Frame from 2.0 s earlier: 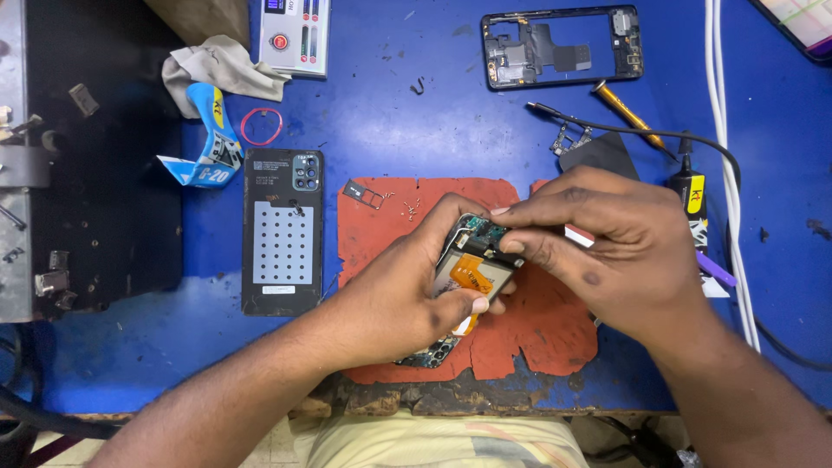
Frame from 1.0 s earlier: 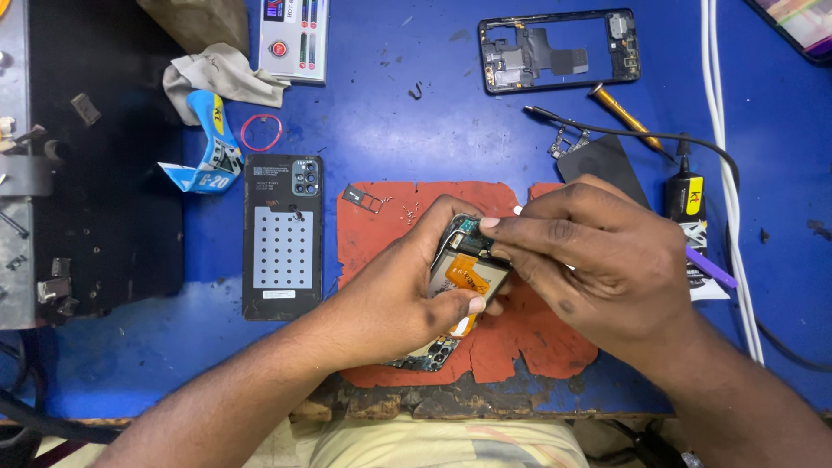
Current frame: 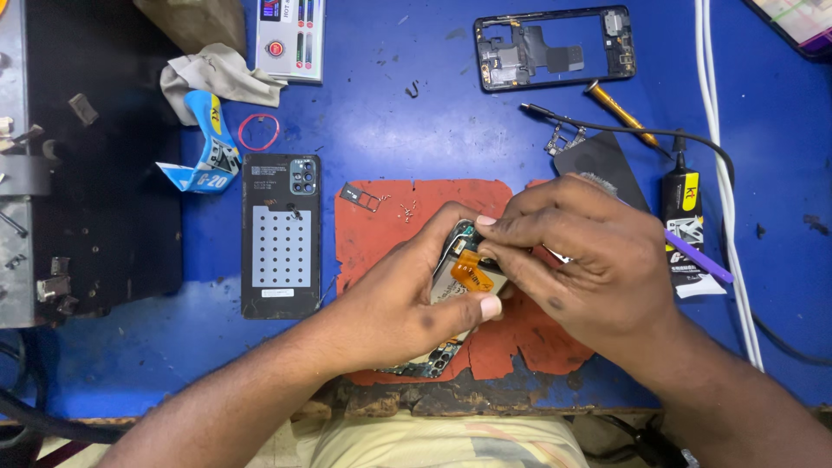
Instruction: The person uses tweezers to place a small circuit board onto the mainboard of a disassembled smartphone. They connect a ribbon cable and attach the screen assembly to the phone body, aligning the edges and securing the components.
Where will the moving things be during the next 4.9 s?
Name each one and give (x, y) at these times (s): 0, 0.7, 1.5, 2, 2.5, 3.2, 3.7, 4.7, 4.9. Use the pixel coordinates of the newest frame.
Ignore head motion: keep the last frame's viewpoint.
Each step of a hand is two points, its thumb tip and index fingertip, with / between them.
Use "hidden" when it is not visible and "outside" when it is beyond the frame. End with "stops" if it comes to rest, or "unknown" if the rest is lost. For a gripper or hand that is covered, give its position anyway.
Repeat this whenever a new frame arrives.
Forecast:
opened smartphone with orange ribbon cable: (455, 289) (456, 296) (470, 287) stops
left hand: (497, 300)/(494, 237) (462, 244)/(465, 258) (461, 259)/(475, 249) (460, 249)/(466, 247) (456, 244)/(459, 256) (469, 270)/(467, 249) (467, 252)/(461, 253) (467, 255)/(455, 261) (469, 254)/(456, 263)
right hand: (488, 249)/(490, 225) (518, 247)/(500, 226) (515, 241)/(511, 237) (512, 245)/(509, 239) (508, 249)/(507, 240) (511, 241)/(507, 235) (509, 243)/(504, 234) stops

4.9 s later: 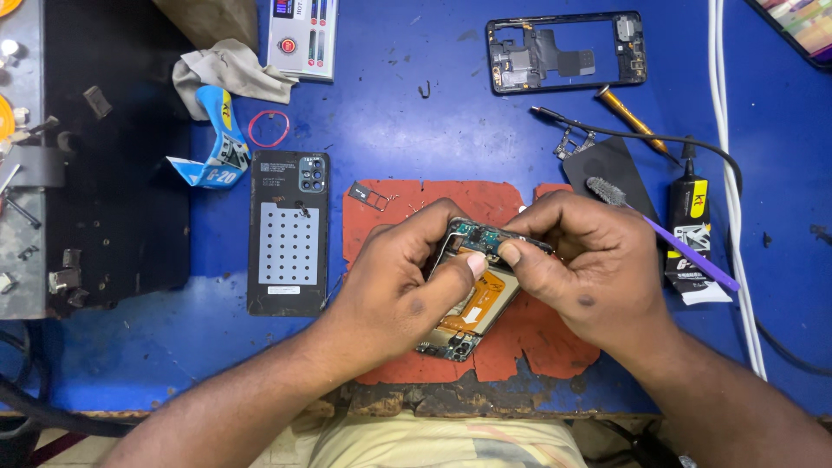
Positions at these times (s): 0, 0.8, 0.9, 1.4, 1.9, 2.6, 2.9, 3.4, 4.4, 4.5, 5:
opened smartphone with orange ribbon cable: (480, 290) (478, 290) (477, 288) (482, 289) (476, 286) (453, 283) stops
left hand: (477, 259)/(464, 267) (469, 253)/(465, 258) (471, 253)/(467, 256) (472, 254)/(469, 253) (465, 248)/(454, 248) (441, 221)/(460, 230) (439, 222)/(461, 232) (440, 212)/(433, 235) (443, 212)/(438, 224) stops
right hand: (512, 252)/(508, 243) (512, 256)/(505, 232) (506, 257)/(503, 227) (511, 240)/(504, 226) (506, 239)/(497, 211) (494, 245)/(473, 221) (493, 245)/(472, 224) (494, 245)/(474, 213) (490, 247)/(483, 206) (490, 248)/(483, 207) (493, 253)/(486, 206)

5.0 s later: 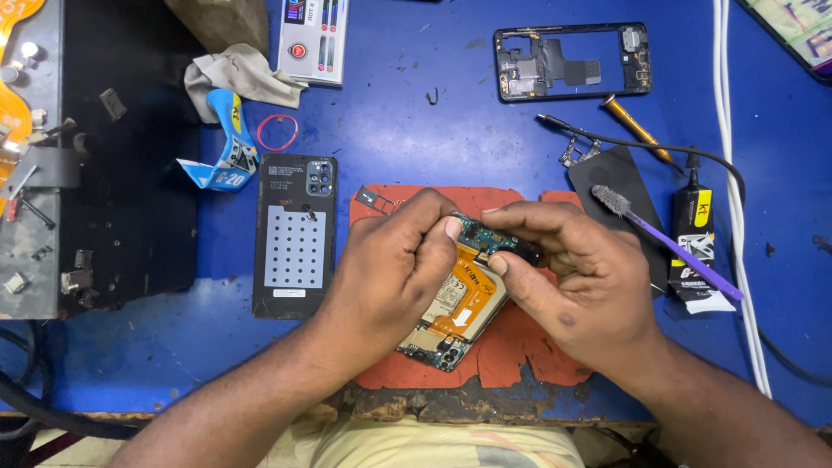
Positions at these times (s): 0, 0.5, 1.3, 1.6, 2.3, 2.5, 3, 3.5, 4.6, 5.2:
opened smartphone with orange ribbon cable: (463, 294) (464, 292) (464, 296) (465, 294) (470, 300) (474, 299) (453, 316) (455, 312) (443, 349) (445, 348)
purple toothbrush: (667, 241) (667, 241) (667, 241) (667, 241) (667, 241) (667, 241) (667, 241) hidden (583, 254) (589, 257)
left hand: (451, 222)/(447, 237) (453, 227)/(456, 235) (453, 227)/(455, 240) (441, 225)/(459, 237) (447, 222)/(466, 237) (451, 230)/(469, 233) (446, 227)/(444, 241) (447, 227)/(448, 239) (495, 280)/(474, 289) (493, 281)/(470, 291)
right hand: (503, 264)/(497, 216) (511, 259)/(510, 211) (510, 263)/(513, 212) (512, 255)/(519, 207) (517, 249)/(525, 199) (519, 242)/(527, 192) (531, 235)/(527, 209) (634, 164)/(630, 142) (563, 268)/(566, 278) (562, 270)/(549, 271)

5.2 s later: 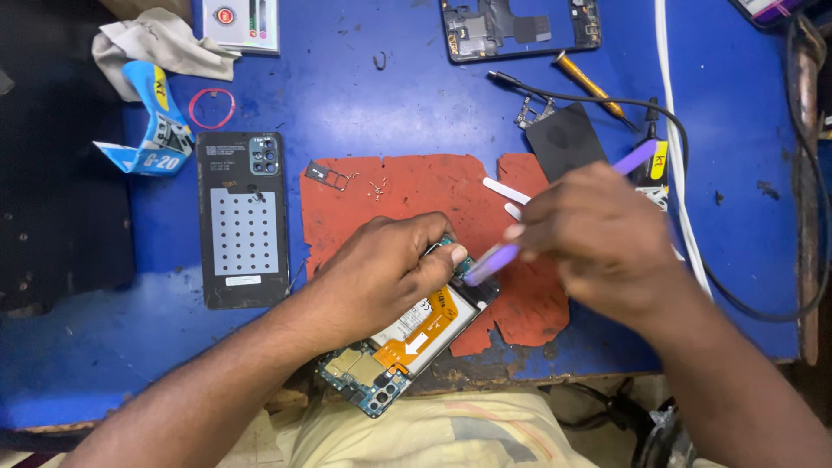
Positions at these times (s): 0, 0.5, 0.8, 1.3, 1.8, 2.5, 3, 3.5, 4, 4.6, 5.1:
opened smartphone with orange ribbon cable: (416, 328) (414, 311) (439, 323) (379, 150) (329, 104) (350, 115) (344, 114) (343, 111) (404, 139) (432, 141) (371, 156)
purple toothbrush: (553, 218) (522, 182) (639, 258) stops
black charging cable: (741, 308) (741, 308) (741, 308) (741, 308) (804, 357) (757, 290) (748, 294) (732, 289) (718, 297) (742, 354) (709, 330)
left hand: (458, 252)/(436, 266) (438, 217)/(435, 240) (419, 190)/(443, 218) (432, 217)/(435, 179) (373, 151)/(385, 121) (400, 180)/(391, 114) (405, 188)/(388, 139) (421, 195)/(418, 160) (445, 217)/(442, 171) (333, 156)/(294, 129) (562, 327)/(626, 255)
right hand: (526, 234)/(513, 236) (523, 204)/(519, 171) (471, 277)/(455, 248) (490, 182)/(492, 140) (558, 116)/(558, 102) (482, 221)/(478, 224) (479, 218)/(478, 222) (478, 219)/(475, 217) (475, 199)/(451, 150) (511, 191)/(441, 133) (514, 187)/(446, 177)

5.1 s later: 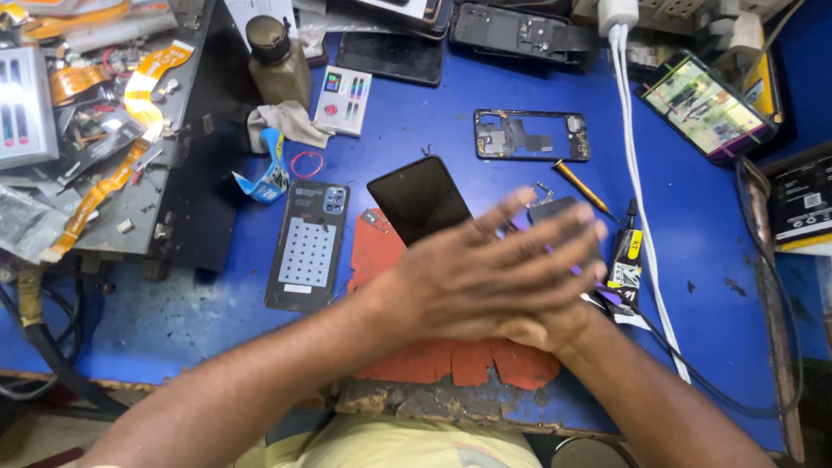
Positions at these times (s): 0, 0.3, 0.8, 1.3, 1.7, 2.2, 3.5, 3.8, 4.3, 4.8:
opened smartphone with orange ribbon cable: (426, 211) (464, 275) (506, 203) (489, 209) (472, 198) (474, 197) (470, 200) (468, 199) (475, 202) (470, 222)
black charging cable: (676, 351) (675, 356) (670, 348) (672, 330) (667, 334) (667, 335) (668, 338) (668, 336) (666, 332) (658, 281)
left hand: (561, 330)/(602, 270) (509, 232)/(537, 137) (422, 126)/(429, 97) (465, 194)/(469, 167) (453, 186)/(454, 160) (455, 184)/(455, 158) (452, 188)/(451, 159) (449, 188)/(450, 161) (454, 197)/(453, 166) (441, 185)/(449, 150)
right hand: (528, 243)/(477, 234) (508, 251)/(438, 241) (578, 214)/(491, 203) (558, 223)/(488, 196) (498, 258)/(488, 227) (501, 256)/(490, 224) (497, 257)/(486, 226) (496, 257)/(487, 229) (537, 230)/(478, 220) (491, 287)/(502, 223)

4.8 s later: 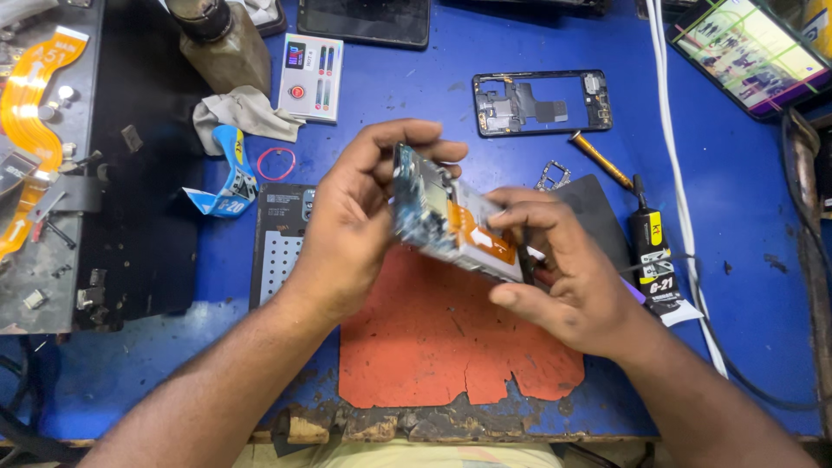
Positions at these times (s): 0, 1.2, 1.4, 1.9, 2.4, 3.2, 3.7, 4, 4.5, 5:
opened smartphone with orange ribbon cable: (462, 224) (469, 220) (468, 220) (467, 223) (461, 212) (478, 213) (489, 207) (490, 207) (485, 208) (484, 210)
black charging cable: (698, 286) (726, 275) (723, 273) (721, 277) (711, 265) (705, 240) (692, 236) stops
left hand: (422, 184)/(429, 138) (441, 215)/(433, 193) (438, 217)/(429, 199) (430, 216)/(423, 205) (416, 204)/(414, 178) (396, 158)/(430, 157) (430, 184)/(424, 152) (434, 182)/(422, 156) stops
right hand: (492, 299)/(500, 220) (491, 271)/(511, 213) (489, 272)/(509, 214) (485, 272)/(504, 216) (500, 274)/(538, 189) (545, 231)/(556, 209) (525, 231)/(550, 212) (525, 227)/(545, 209) (523, 232)/(542, 213) (522, 232)/(546, 216)

